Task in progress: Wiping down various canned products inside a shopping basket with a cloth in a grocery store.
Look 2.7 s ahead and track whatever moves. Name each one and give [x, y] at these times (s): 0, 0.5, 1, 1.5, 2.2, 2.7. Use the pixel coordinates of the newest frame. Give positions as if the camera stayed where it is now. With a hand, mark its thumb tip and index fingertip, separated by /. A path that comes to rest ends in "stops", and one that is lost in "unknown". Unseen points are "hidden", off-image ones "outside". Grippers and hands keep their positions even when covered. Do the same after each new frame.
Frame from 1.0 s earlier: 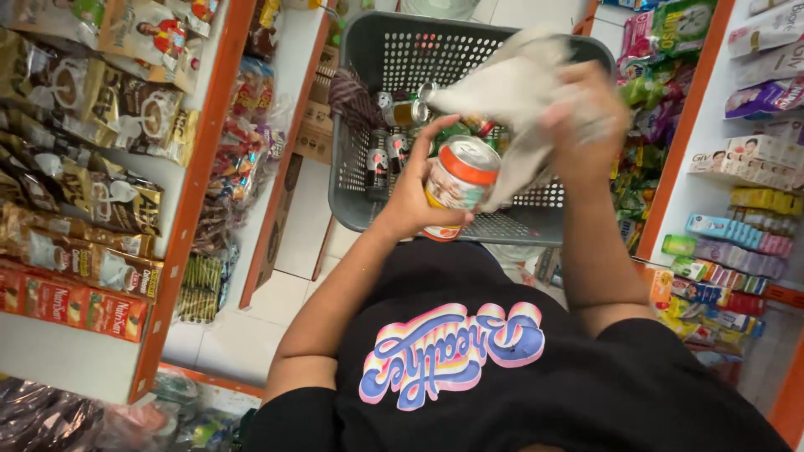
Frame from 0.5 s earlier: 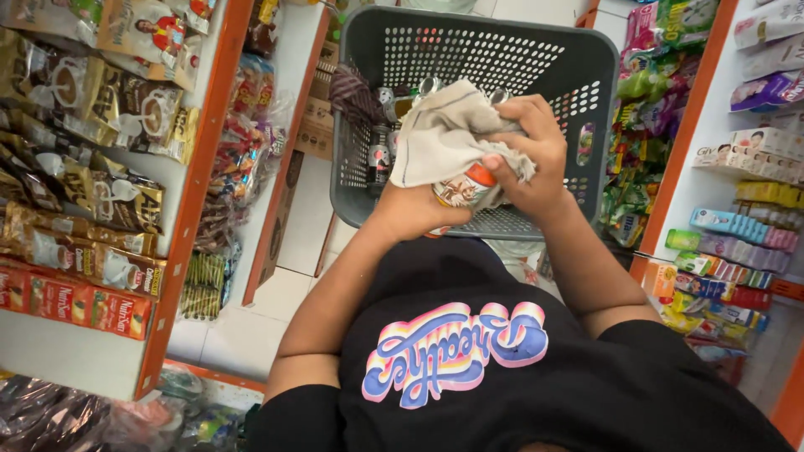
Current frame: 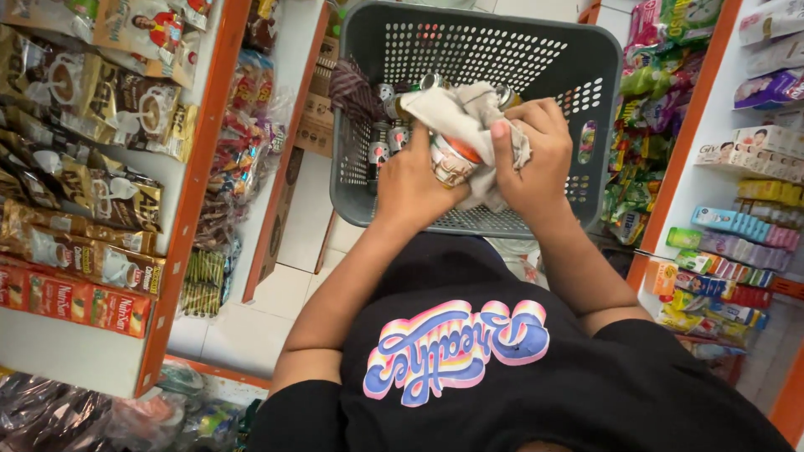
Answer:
orange and white drink can: [454, 163] [461, 177] [462, 176] [457, 189] [448, 182] [419, 142]
off-white cleaning cloth: [471, 123] [468, 135] [469, 133] [464, 143] [460, 147] [479, 137]
left hand: [469, 190]/[433, 137] [477, 202]/[447, 166] [478, 200]/[448, 168] [472, 210]/[459, 167] [466, 201]/[442, 169] [443, 172]/[407, 106]
right hand: [493, 124]/[501, 140] [474, 131]/[485, 139] [471, 131]/[488, 140] [473, 144]/[475, 139] [466, 143]/[478, 148] [508, 118]/[496, 118]

